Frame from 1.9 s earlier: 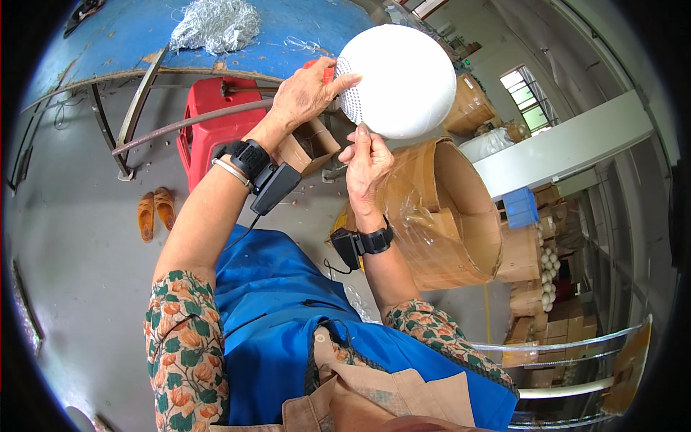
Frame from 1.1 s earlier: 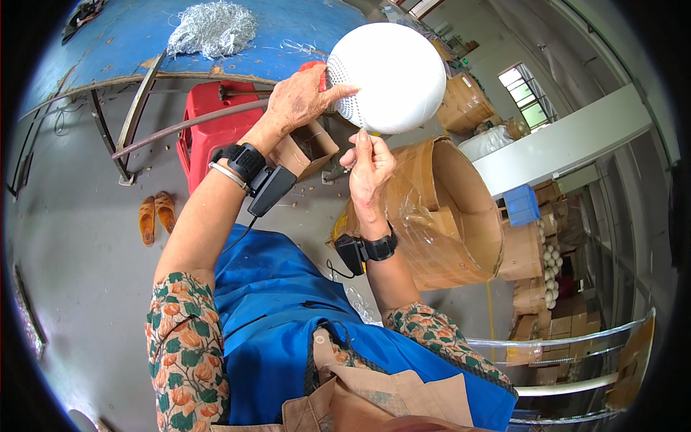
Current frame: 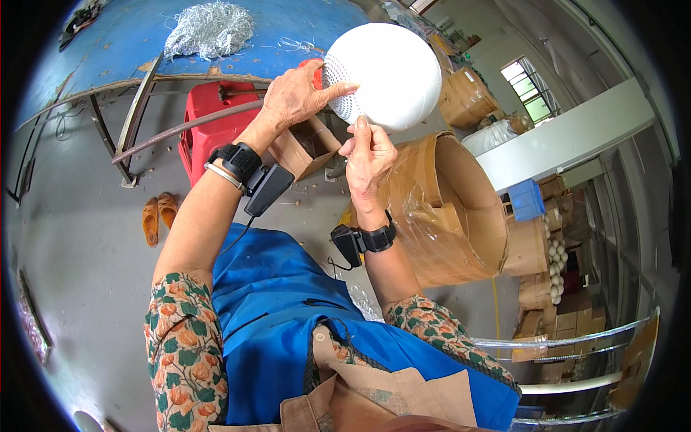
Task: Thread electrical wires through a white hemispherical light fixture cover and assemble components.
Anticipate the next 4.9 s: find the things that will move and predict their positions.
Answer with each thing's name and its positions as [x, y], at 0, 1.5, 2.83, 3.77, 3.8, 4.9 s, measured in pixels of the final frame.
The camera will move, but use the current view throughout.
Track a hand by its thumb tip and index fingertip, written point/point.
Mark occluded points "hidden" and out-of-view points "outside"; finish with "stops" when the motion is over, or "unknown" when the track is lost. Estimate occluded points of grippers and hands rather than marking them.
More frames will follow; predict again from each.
white egg-shaped globe: [382, 77] [382, 80] [382, 87] stops
left hand: [350, 90]/[318, 63] [359, 97]/[324, 74] [360, 98]/[326, 66] [361, 94]/[330, 65] stops

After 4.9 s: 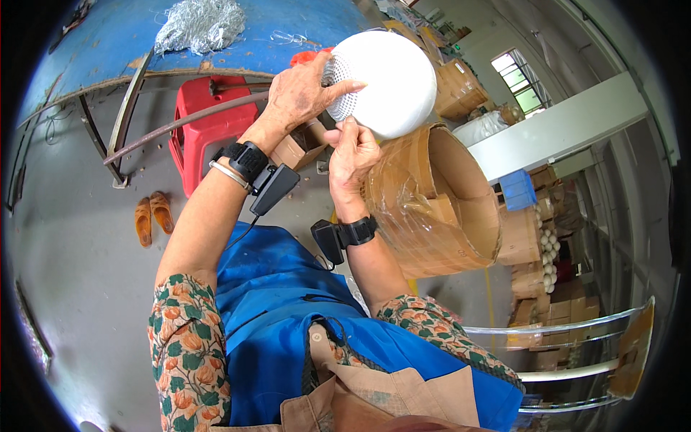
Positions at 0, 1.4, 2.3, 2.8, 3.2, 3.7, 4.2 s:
left hand: [357, 89]/[330, 54] [130, 207]/[119, 203] [187, 206]/[183, 207] [207, 198]/[202, 199] [158, 208]/[154, 211] [145, 229]/[139, 233] [192, 234]/[188, 234]
right hand: [352, 120]/[340, 124] [466, 79]/[431, 81] [590, 243]/[587, 247] [582, 334]/[576, 334] [556, 320]/[554, 322] [539, 410]/[532, 414] outside

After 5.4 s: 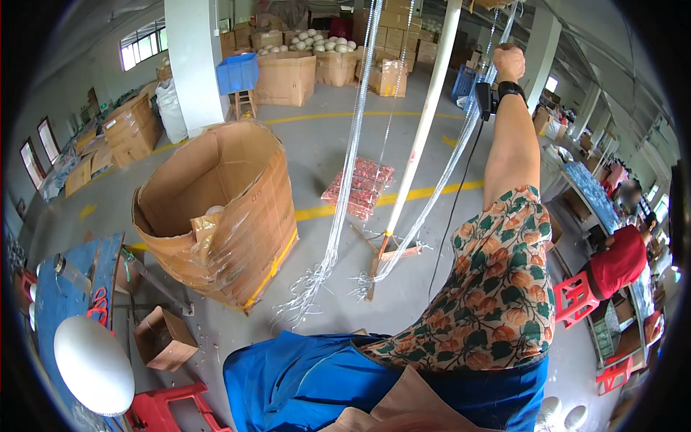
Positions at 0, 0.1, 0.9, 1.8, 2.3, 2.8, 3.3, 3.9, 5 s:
silver beaded strand: [491, 49] [492, 46] [460, 52] [235, 223] [201, 323] [220, 313] [235, 355] [250, 390] [232, 336]
left hand: [229, 398]/[224, 398] [227, 398]/[223, 398] [220, 414]/[211, 410] [214, 328]/[204, 318] [133, 342]/[157, 309] [154, 426]/[155, 413] outside [166, 396]/[159, 384] unknown

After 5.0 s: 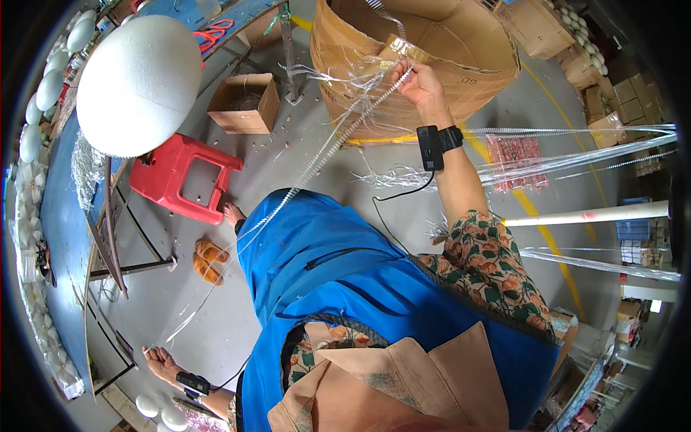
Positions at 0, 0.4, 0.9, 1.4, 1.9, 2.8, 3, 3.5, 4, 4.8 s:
silver beaded strand: [313, 167] [289, 176] [246, 226] [321, 189] [271, 148] [299, 162] [307, 190] [239, 181] [227, 184] [228, 204]
left hand: [144, 353]/[145, 350] [145, 378]/[142, 377] [137, 315]/[146, 314] [259, 165]/[250, 167] [173, 250]/[180, 261] [254, 175]/[273, 177] [245, 160]/[277, 163] [179, 193]/[198, 192] [151, 201]/[165, 199] [188, 158]/[185, 136]
right hand: [405, 57]/[396, 57] [416, 59]/[407, 60] [395, 74]/[395, 72] [275, 117]/[256, 154] [384, 57]/[374, 59] [288, 123]/[284, 137] [271, 175]/[275, 188] [322, 166]/[325, 177] [341, 168]/[344, 177] [212, 158]/[213, 152]

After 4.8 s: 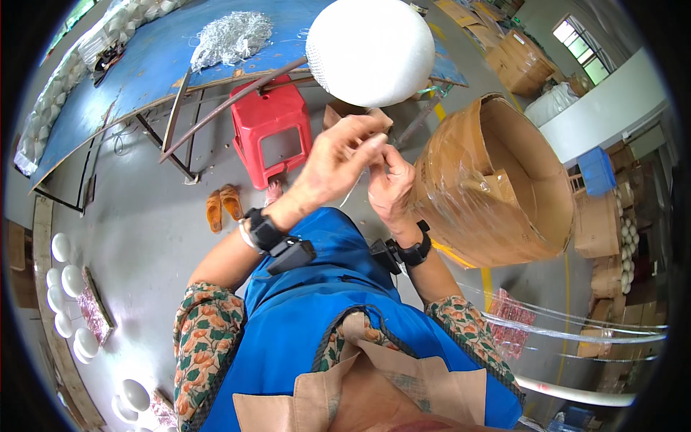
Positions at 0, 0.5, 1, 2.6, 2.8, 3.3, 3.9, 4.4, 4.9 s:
white egg-shaped globe: [370, 51] [370, 51] [370, 51] [392, 57] [396, 59] [393, 58] [390, 57] [389, 57] [395, 58]
silver beaded strand: [355, 188] [377, 181] [354, 182] [340, 156] [348, 157] [351, 156] [353, 156] [348, 148] [350, 150]
left hand: [372, 137]/[376, 122] [371, 159]/[383, 158] [364, 136]/[361, 144] [348, 67]/[338, 35] [352, 68]/[341, 36] [349, 68]/[340, 32] [350, 68]/[340, 30] [353, 74]/[340, 31] [361, 83]/[340, 33]
right hand: [372, 152]/[373, 148] [387, 173]/[378, 196] [359, 162]/[361, 147] [350, 104]/[345, 104] [360, 105]/[356, 103] stops

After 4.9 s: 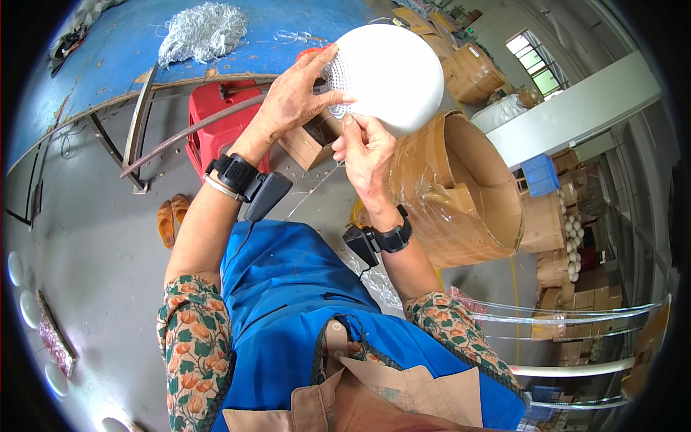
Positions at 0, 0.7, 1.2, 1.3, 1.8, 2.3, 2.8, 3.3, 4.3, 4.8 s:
white egg-shaped globe: [385, 80] [382, 83] [382, 89] [383, 89] [382, 88] [382, 84] [384, 90] [383, 80] [383, 72] [380, 61]
silver beaded strand: [334, 167] [356, 147] [356, 140] [356, 139] [350, 139] [345, 139] [342, 136] [347, 134] stops
left hand: [349, 101]/[334, 46] [345, 75]/[331, 43] [347, 69]/[338, 50] [346, 68]/[339, 52] [343, 66]/[337, 49] [349, 70]/[331, 50] [346, 64]/[337, 57] [344, 60]/[323, 39] [335, 58]/[326, 51] [330, 52]/[310, 44]
right hand: [347, 118]/[340, 123] [358, 160]/[349, 165] [355, 150]/[348, 155] [357, 149]/[349, 155] [354, 148]/[347, 153] [344, 151]/[338, 156] [345, 142]/[339, 148] [347, 149]/[340, 155] [355, 144]/[349, 149] [353, 150]/[347, 156]

